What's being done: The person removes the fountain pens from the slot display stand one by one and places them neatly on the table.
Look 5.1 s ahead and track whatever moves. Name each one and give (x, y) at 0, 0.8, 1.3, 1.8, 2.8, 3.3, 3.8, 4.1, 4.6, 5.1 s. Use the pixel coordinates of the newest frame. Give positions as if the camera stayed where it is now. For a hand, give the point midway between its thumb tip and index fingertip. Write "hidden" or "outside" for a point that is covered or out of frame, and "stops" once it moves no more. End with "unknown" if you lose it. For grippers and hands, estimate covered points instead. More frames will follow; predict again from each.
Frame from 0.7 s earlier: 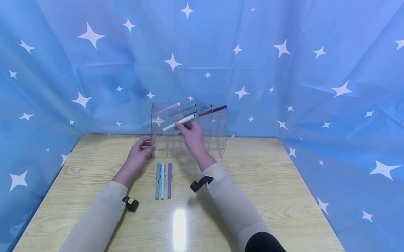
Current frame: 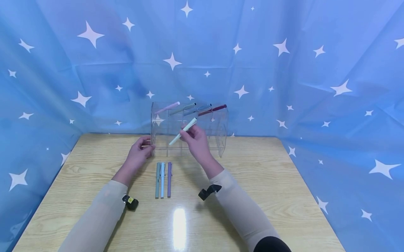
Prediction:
pale mint fountain pen: (182, 132) (186, 144) (186, 151) (184, 157) (176, 172) (175, 175) (173, 179) stops
right hand: (184, 130) (187, 139) (190, 140) (188, 147) (180, 162) (178, 167) (177, 169) (177, 170) (178, 171) (180, 166)

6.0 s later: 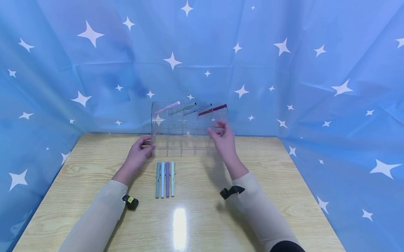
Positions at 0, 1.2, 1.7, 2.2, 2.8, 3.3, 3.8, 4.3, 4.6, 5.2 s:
dark red fountain pen: (213, 110) (212, 109) (212, 109) (218, 106) (224, 111) (217, 123) (210, 131) (207, 136) (206, 138) (203, 142)
right hand: (217, 125) (215, 107) (215, 108) (221, 104) (227, 109) (221, 121) (212, 126) (211, 126) (213, 126) (208, 131)

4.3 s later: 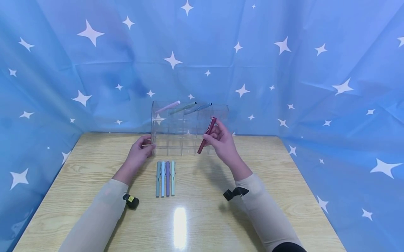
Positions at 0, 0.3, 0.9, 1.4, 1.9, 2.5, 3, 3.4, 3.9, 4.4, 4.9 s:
dark red fountain pen: (207, 135) (206, 138) (203, 141) (197, 149) (187, 164) (180, 174) (179, 176) stops
right hand: (212, 126) (213, 126) (208, 130) (201, 139) (191, 153) (183, 164) (181, 167) (180, 168) (181, 167) (183, 165) (189, 154)

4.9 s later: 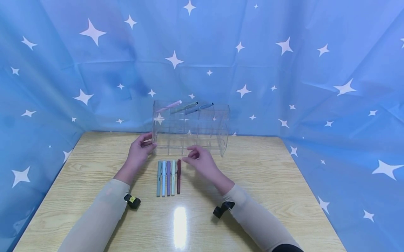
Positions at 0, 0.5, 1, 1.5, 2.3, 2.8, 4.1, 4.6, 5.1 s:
steel blue fountain pen: (199, 109) (199, 109) (199, 109) (199, 108) (198, 107) (205, 104) (209, 123) (204, 134) (204, 139)
right hand: (190, 154) (212, 120) (212, 105) (203, 107) (200, 106) (207, 103) (209, 120) (211, 125) (210, 129)

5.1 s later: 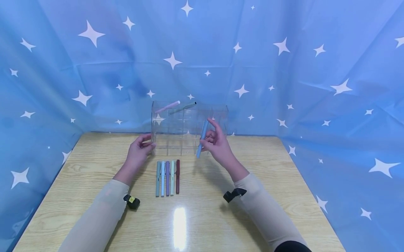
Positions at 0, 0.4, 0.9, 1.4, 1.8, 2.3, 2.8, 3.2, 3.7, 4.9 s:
steel blue fountain pen: (202, 139) (198, 148) (190, 161) (185, 173) (183, 176) stops
right hand: (209, 129) (203, 138) (194, 152) (189, 162) (187, 166) (185, 167) (185, 167) (187, 167) (192, 154) (195, 104)

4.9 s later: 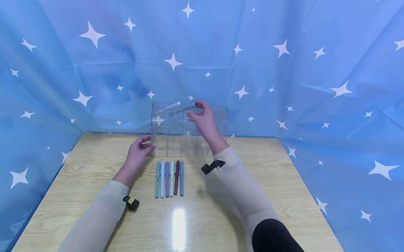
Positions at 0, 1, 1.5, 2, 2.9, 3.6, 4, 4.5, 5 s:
sage green fountain pen: (182, 109) (182, 109) (182, 107) (189, 105) (205, 110) (203, 123) (201, 130) (199, 141) (194, 155)
right hand: (195, 106) (185, 107) (184, 107) (191, 103) (209, 105) (207, 116) (208, 120) (204, 131) (198, 145)

